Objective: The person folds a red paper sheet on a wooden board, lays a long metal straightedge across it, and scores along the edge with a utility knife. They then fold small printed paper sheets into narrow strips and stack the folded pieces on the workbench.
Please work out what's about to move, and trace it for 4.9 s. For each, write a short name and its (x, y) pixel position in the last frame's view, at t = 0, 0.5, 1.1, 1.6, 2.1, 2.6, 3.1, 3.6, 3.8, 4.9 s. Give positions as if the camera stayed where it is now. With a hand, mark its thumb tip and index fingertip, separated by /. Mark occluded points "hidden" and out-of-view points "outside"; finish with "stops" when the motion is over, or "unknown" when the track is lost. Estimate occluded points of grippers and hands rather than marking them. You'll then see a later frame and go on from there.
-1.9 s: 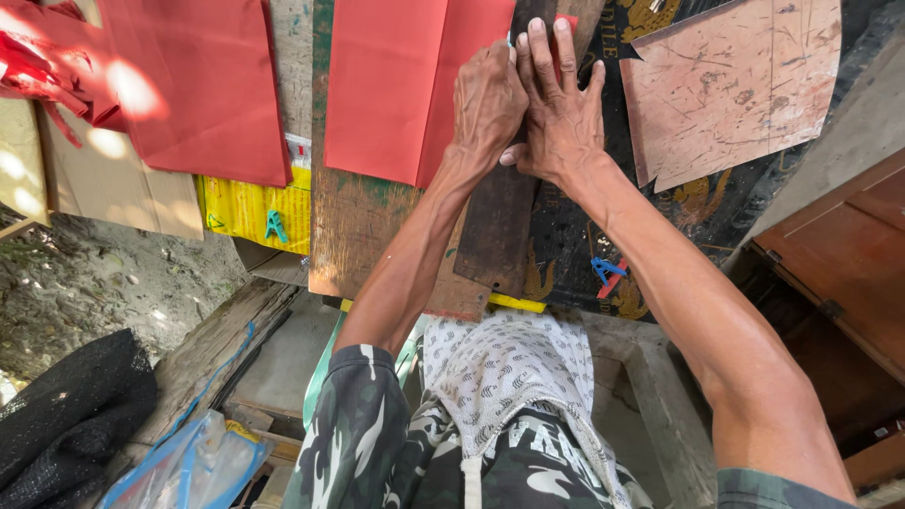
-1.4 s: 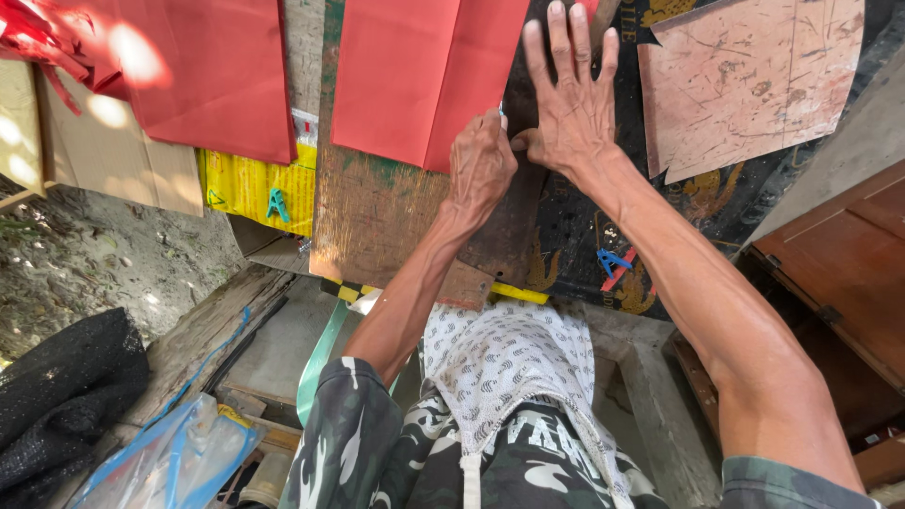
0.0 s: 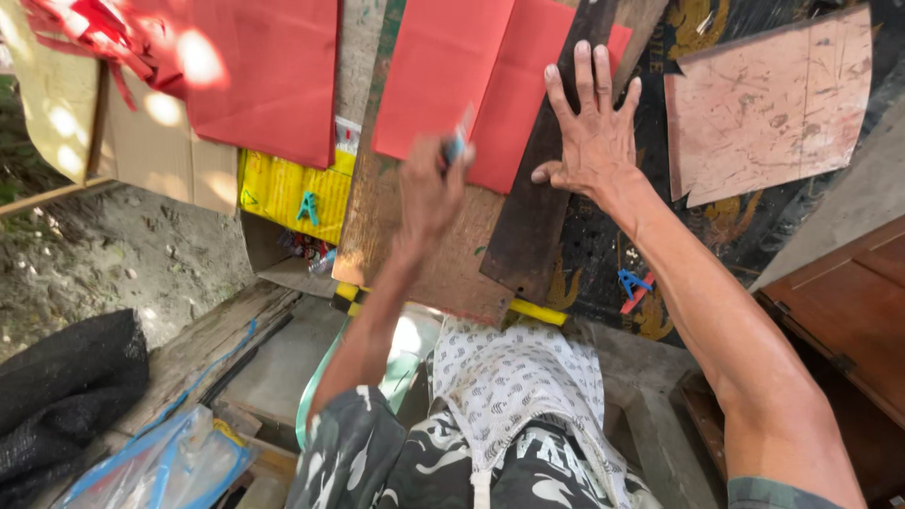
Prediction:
creased red paper sheet: (467, 88) (467, 88) (467, 88) (449, 84) (544, 62) (317, 112) (283, 51) (300, 53) (293, 51) (277, 57)
light blue utility knife: (457, 141) outside outside outside (441, 109) (433, 135) (426, 161) stops
left hand: (468, 152)/(452, 150) (524, 31)/outside (496, 24)/outside (472, 15)/outside (441, 139)/(424, 104) (264, 113)/(331, 100) (231, 91)/(226, 77) (243, 77)/(223, 71) (260, 70)/(215, 58) (231, 77)/(246, 40)
right hand: (538, 183)/(550, 68) (534, 186)/(571, 61) (535, 186)/(568, 61) (473, 94)/(476, 60) (536, 45)/(543, 2) (346, 109)/(341, 60) (319, 65)/(323, 32) (349, 70)/(372, 26) (307, 110)/(284, 47) (326, 98)/(331, 40)

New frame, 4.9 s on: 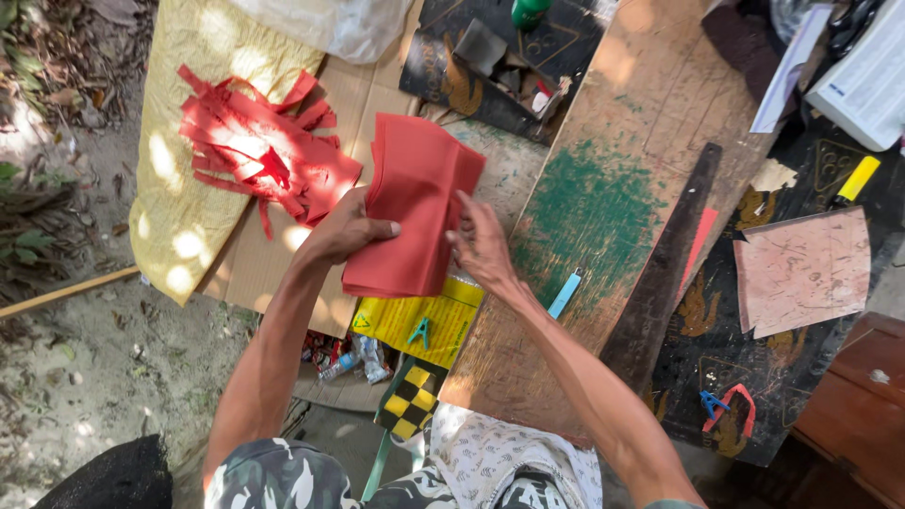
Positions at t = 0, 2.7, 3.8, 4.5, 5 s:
creased red paper sheet: (414, 205) outside stops
stack of red paper sheets: (407, 219) outside stops
dark metal saw blade straightedge: (665, 276) (665, 276) (628, 279) (555, 259) (533, 253)
light blue utility knife: (564, 296) (564, 296) (576, 328) (497, 300) (479, 301)
wide red paper offcut: (700, 240) (700, 240) (700, 240) (653, 264) (657, 262)
red paper offcut strip: hidden hidden hidden (615, 208) (586, 236)
left hand: (399, 228)/(409, 198) outside (589, 340)/(571, 327) (520, 310)/(512, 299) (503, 310)/(495, 307)
right hand: (450, 239)/(461, 195) outside (616, 362)/(629, 346) (674, 236)/(702, 210) (599, 213)/(608, 211)

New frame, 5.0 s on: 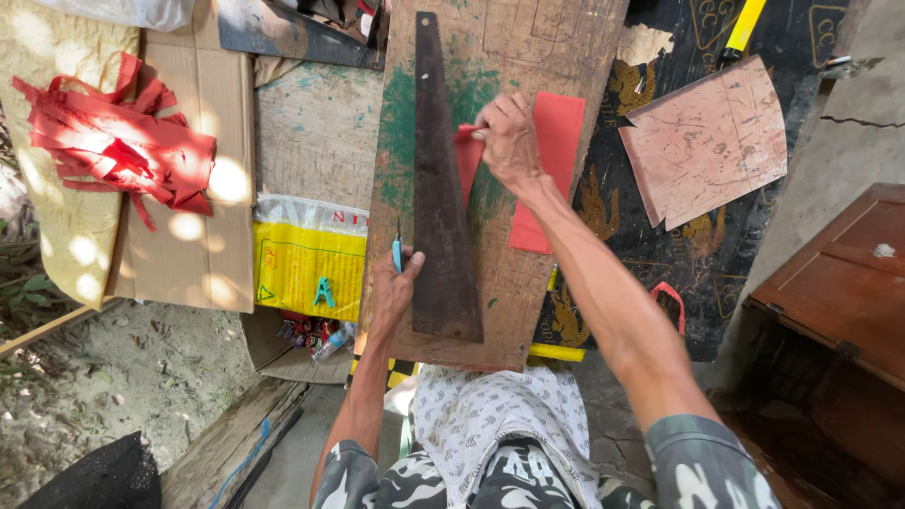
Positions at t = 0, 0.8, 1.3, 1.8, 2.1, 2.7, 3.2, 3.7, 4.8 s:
dark metal saw blade straightedge: (440, 191) (441, 192) (441, 192) (441, 192) (441, 192) (434, 199) (361, 198) (238, 228) (234, 204)
light blue utility knife: (397, 252) (432, 234) (428, 233) (428, 233) (450, 227) (409, 213) (324, 242) (203, 262) (579, 214)
wide red paper offcut: (552, 170) (537, 183) (368, 151) (161, 147) stops
red paper offcut strip: (468, 158) (541, 171) (361, 120) (143, 139) hidden hidden hidden hidden hidden
scuffed pink template sheet: (706, 141) (706, 141) (706, 141) (706, 141) (706, 141) (698, 142) (673, 167) (684, 165) (684, 165)
narrow white folded paper strip: outside outside outside outside outside outside outside outside (790, 51)
left hand: (419, 256)/(414, 254) (473, 225)/(434, 178) (357, 153)/(334, 113) (275, 214)/(244, 180) (437, 242)/(427, 227) (453, 242)/(397, 226) (349, 237)/(333, 228) (230, 254)/(217, 251) (570, 232)/(570, 215)
right hand: (481, 132)/(485, 127) (556, 148)/(556, 134) (494, 138)/(506, 94) (539, 204)/(544, 182) (573, 228)/(583, 207) (709, 180)/(785, 144) (708, 192)/(751, 145) outside (741, 89)/(730, 95)

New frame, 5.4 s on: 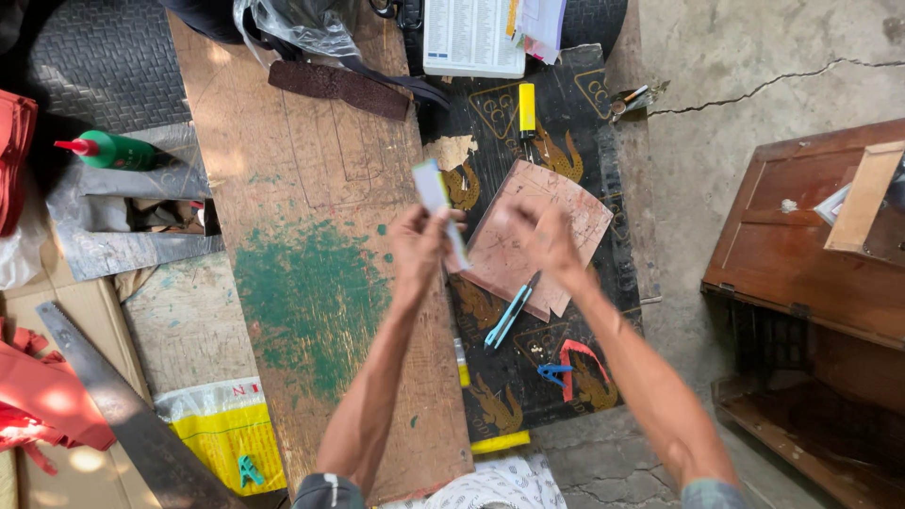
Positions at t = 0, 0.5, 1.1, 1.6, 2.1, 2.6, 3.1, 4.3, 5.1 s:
narrow white folded paper strip: (441, 215) (405, 212) (411, 207) (432, 215) (327, 303) (338, 311) (342, 320) (388, 301) (382, 295)
bunch of yellow printed leaflets: (539, 25) (537, 4) (554, 59) (452, 203) (342, 286) (349, 298) (363, 306) (287, 317) (345, 318)
left hand: (445, 210)/(449, 206) (414, 213)/(416, 214) (420, 202)/(423, 211) (447, 206)/(420, 195) (322, 286)/(307, 273) (340, 288)/(326, 267) (331, 317)/(330, 295) (297, 299)/(296, 290) (320, 332)/(310, 307)
right hand: (505, 213)/(504, 208) (502, 3)/outside (554, 95)/(564, 62) (460, 229)/(459, 209) (377, 288)/(370, 270) (379, 304)/(378, 283) (398, 298)/(395, 270) (412, 259)/(425, 243) (382, 299)/(381, 280)

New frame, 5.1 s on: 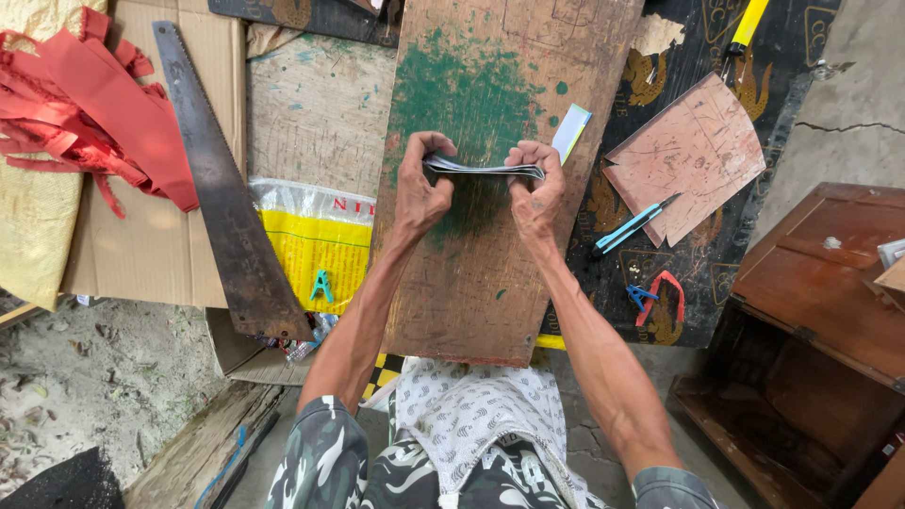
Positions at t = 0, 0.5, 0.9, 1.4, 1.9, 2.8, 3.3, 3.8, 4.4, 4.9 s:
narrow white folded paper strip: (564, 144) (564, 144) (564, 144) (564, 144) (547, 159) (542, 157) (470, 226) (436, 182) (545, 158) (551, 151)
bunch of yellow printed leaflets: (484, 168) (483, 166) (469, 168) (469, 166) (454, 174) (434, 173) stops
left hand: (441, 177)/(445, 146) (444, 161)/(440, 135) (461, 165)/(454, 144) (457, 165)/(448, 134) (441, 179)/(443, 154) (431, 181)/(423, 164) (457, 230)/(472, 228) (439, 220)/(437, 209) (277, 279)/(220, 275) (285, 275)/(220, 279)
right hand: (508, 169)/(521, 148) (511, 181)/(509, 170) (477, 208)/(491, 189) (501, 198)/(507, 174) (549, 147)/(587, 114) (530, 173)/(550, 138) (478, 217)/(478, 205) (452, 188)/(439, 177) (557, 162)/(570, 143) (484, 209)/(491, 172)

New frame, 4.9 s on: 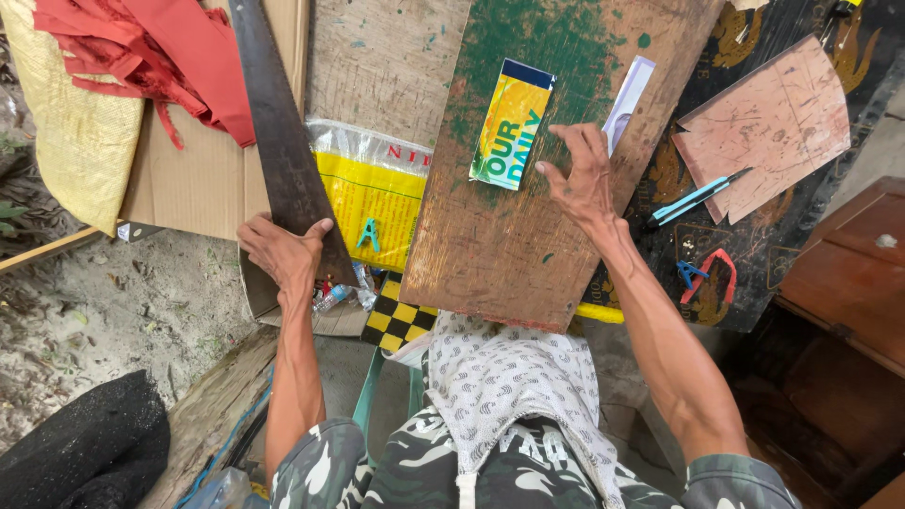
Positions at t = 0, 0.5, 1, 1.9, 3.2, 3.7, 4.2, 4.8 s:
dark metal saw blade straightedge: (283, 141) (270, 162) (519, 180) (516, 178) (516, 179) (515, 179) (514, 175) (518, 165)
left hand: (329, 223)/(267, 221) (279, 250)/(273, 246) (481, 239)/(481, 234) (475, 244)/(474, 243) (475, 242)/(476, 243) (474, 239)/(473, 244) (471, 242)/(468, 252) (473, 239)/(469, 252)
right hand: (540, 168)/(553, 130) (555, 141)/(562, 113) (538, 116)/(562, 66) (527, 135)/(540, 88) (526, 135)/(539, 88) (520, 139)/(534, 86) (491, 162)/(536, 86) (494, 187)/(538, 85)

